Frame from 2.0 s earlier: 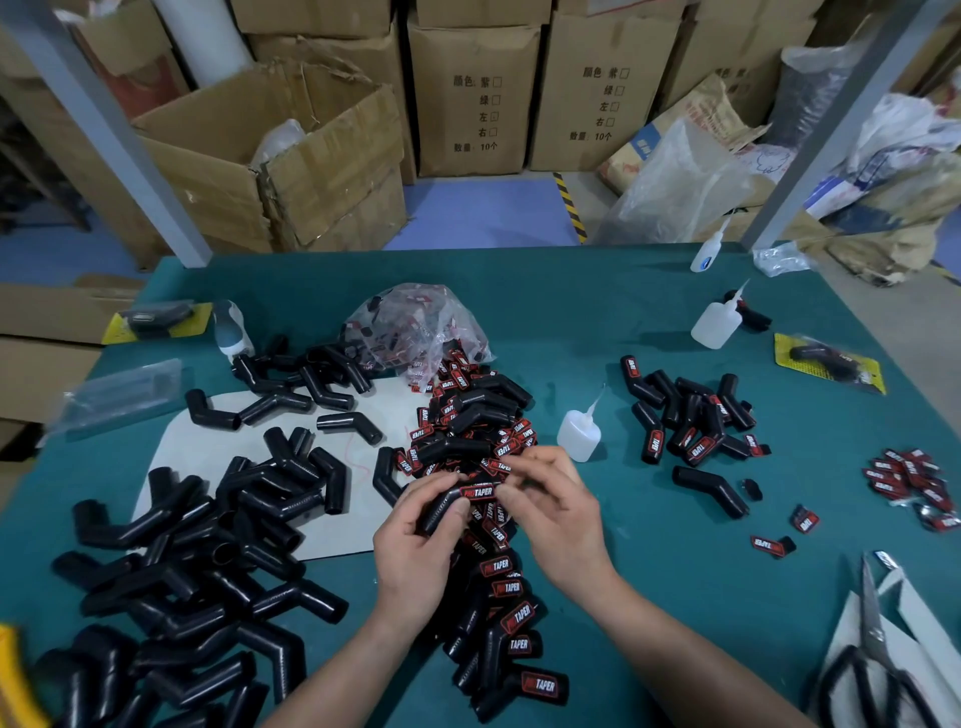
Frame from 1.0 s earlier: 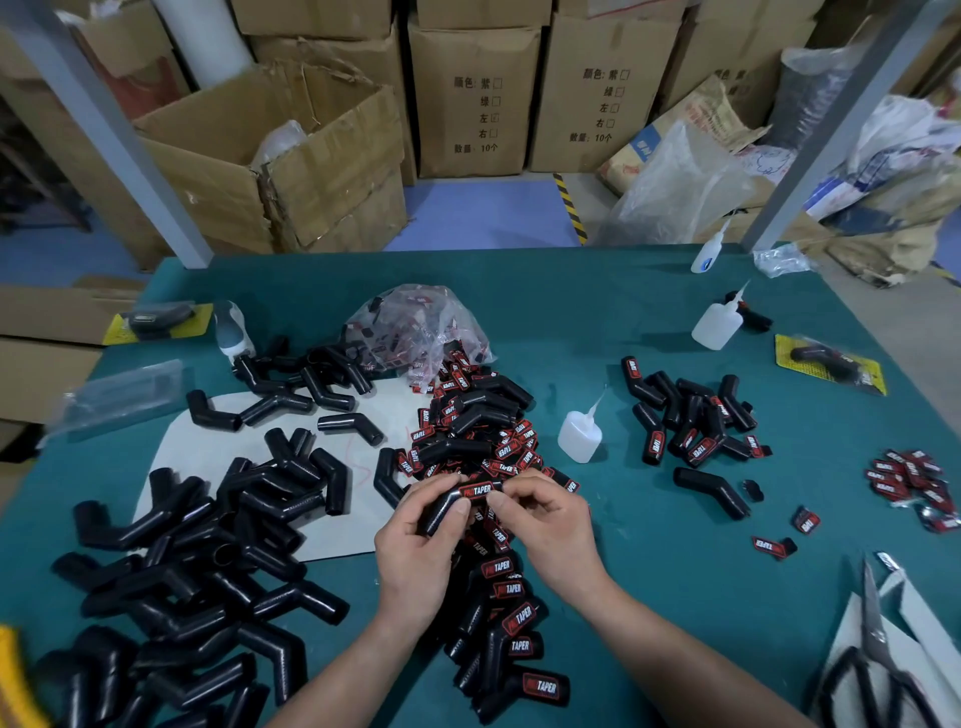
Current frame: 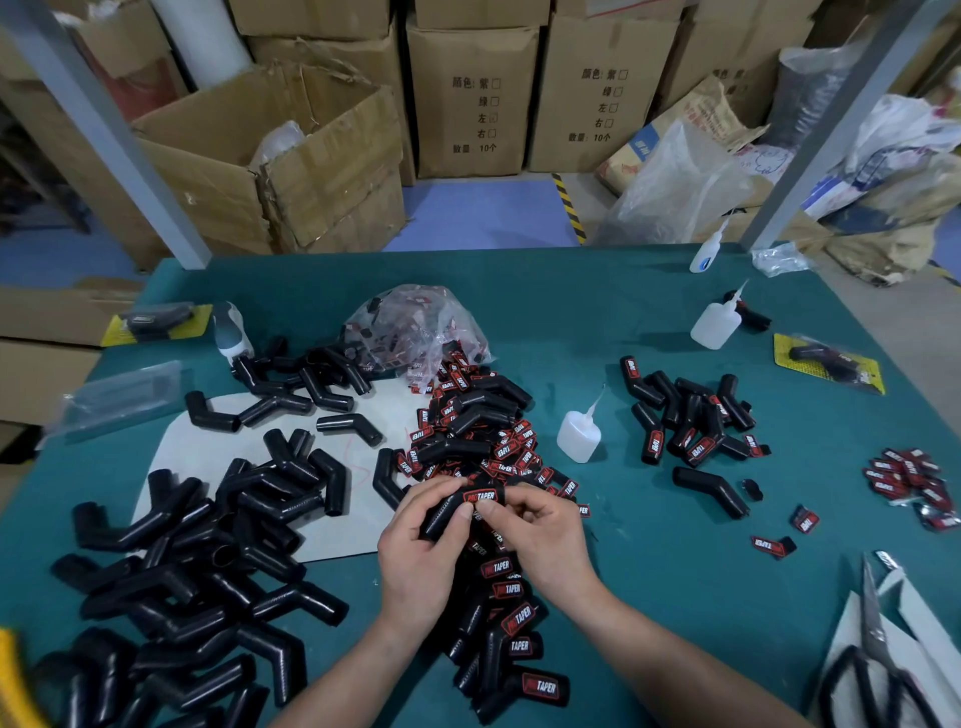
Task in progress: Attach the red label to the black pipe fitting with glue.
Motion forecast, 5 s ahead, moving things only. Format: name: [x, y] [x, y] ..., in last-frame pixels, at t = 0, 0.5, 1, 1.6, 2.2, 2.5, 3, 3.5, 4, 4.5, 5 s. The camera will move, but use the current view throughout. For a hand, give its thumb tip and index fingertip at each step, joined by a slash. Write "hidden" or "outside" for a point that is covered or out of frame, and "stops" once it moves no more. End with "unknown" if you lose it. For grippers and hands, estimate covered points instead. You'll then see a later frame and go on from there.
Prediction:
left hand: [465, 505]/[465, 478] [463, 503]/[461, 478] [462, 502]/[458, 476] [471, 498]/[459, 477] [470, 501]/[459, 479] [469, 507]/[463, 485] [473, 510]/[473, 482] [473, 516]/[470, 485] [478, 521]/[476, 485] [484, 517]/[482, 488] [474, 510]/[477, 492]
right hand: [480, 501]/[494, 521] [484, 503]/[505, 537] [485, 501]/[502, 535] [484, 496]/[491, 524] [486, 495]/[495, 529] [481, 498]/[495, 530] [482, 501]/[498, 545] [488, 503]/[491, 537] [497, 492]/[504, 546] [496, 495]/[507, 550] [488, 496]/[503, 551]

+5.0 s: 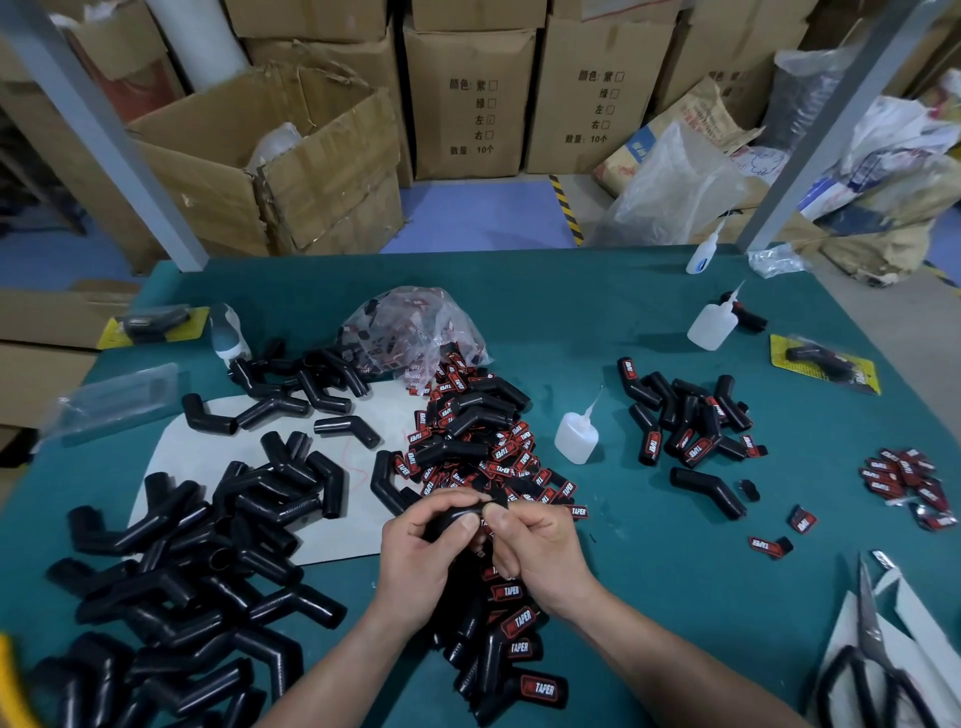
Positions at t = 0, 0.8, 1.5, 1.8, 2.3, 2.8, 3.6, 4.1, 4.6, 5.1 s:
right hand: [486, 498]/[501, 553] [486, 497]/[503, 550] [486, 496]/[501, 552] [486, 495]/[499, 550] [482, 507]/[486, 530] [486, 499]/[511, 539] [489, 503]/[488, 514] [475, 513]/[486, 538] [475, 518]/[474, 534] [478, 521]/[466, 535]

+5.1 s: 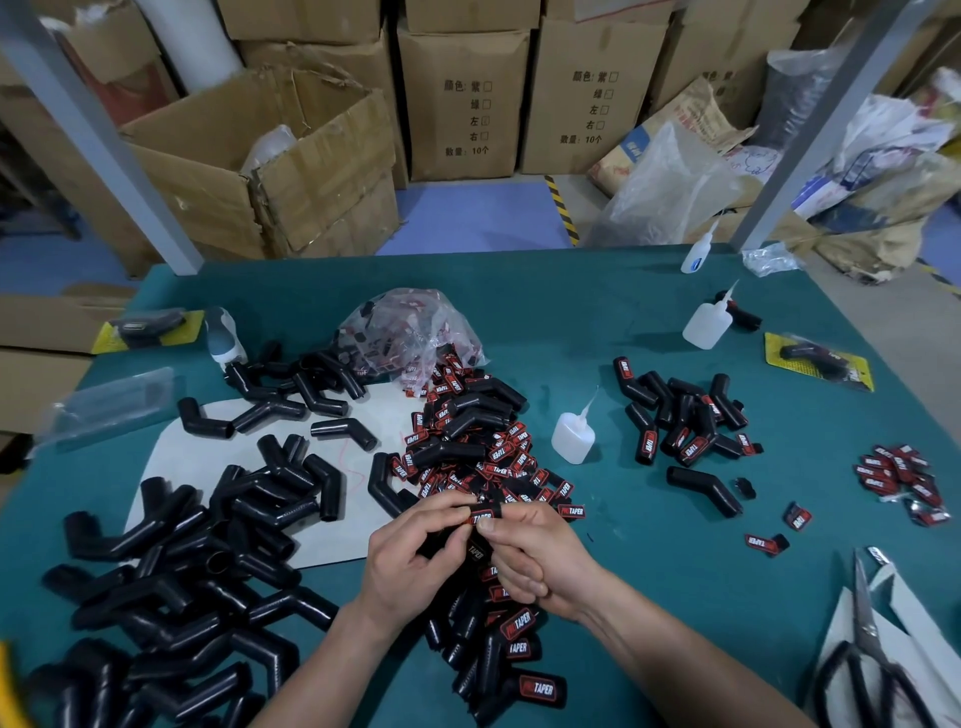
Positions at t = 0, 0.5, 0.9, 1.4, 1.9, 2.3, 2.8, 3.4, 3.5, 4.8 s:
right hand: [475, 522]/[464, 536] [473, 522]/[465, 543] [474, 505]/[495, 544] [485, 494]/[497, 536] [491, 501]/[491, 539] [487, 502]/[490, 539] [479, 511]/[495, 542] [488, 515]/[486, 542] [496, 511]/[487, 535] [482, 505]/[475, 525]

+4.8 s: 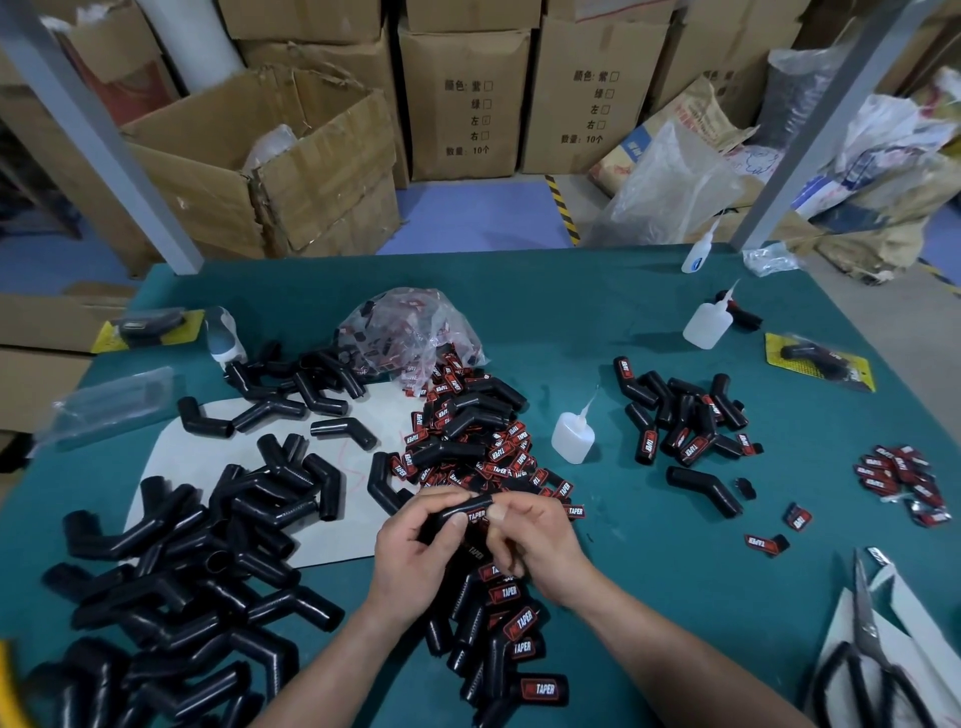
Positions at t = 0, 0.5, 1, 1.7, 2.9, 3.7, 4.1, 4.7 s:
black pipe fitting with red label: [458, 512] [462, 520] [460, 516] [461, 514] [462, 568] stops
black pipe fitting: [378, 485] [378, 485] [378, 485] [378, 485] [389, 482] [465, 519] [469, 513] [426, 505]
black pipe fitting: [329, 477] [329, 477] [329, 477] [329, 477] [324, 472] [359, 449] stops
left hand: [461, 512]/[467, 492] [467, 519]/[475, 498] [462, 511]/[474, 494] [464, 526]/[474, 498] [404, 490]/[379, 469] [460, 519]/[436, 467] [451, 513]/[429, 464] [448, 506]/[440, 480]
right hand: [482, 505]/[474, 525] [477, 513]/[495, 548] [487, 503]/[504, 556] [490, 509]/[488, 537] [476, 528]/[470, 507] [475, 527]/[483, 483] [477, 519]/[477, 489] [468, 455]/[478, 438]

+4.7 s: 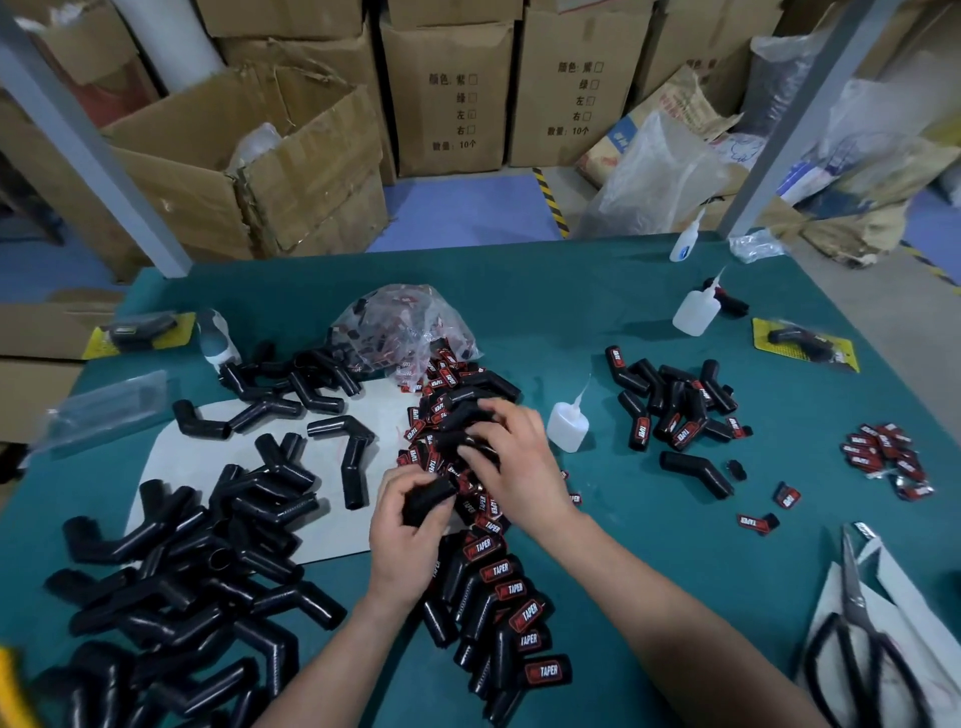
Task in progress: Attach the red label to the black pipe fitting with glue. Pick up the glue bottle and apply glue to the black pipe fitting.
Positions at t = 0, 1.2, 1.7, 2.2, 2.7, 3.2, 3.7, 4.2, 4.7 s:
black pipe fitting: [426, 497] [453, 489] [439, 478] [434, 486] [448, 494] stops
white glue bottle: [566, 426] [566, 426] [532, 446] [608, 428] [603, 444] [599, 452] stops
left hand: [448, 498]/[440, 473] [467, 500]/[465, 467] [437, 485]/[431, 458] [435, 492]/[418, 468] [453, 505]/[435, 478] [456, 505]/[436, 476] [454, 506]/[436, 484] stops
right hand: [466, 447]/[475, 431] [560, 445]/[585, 419] [523, 461]/[538, 414] [609, 422]/[596, 430] [604, 434]/[592, 441] [593, 440]/[591, 452] [590, 440]/[588, 450] stops

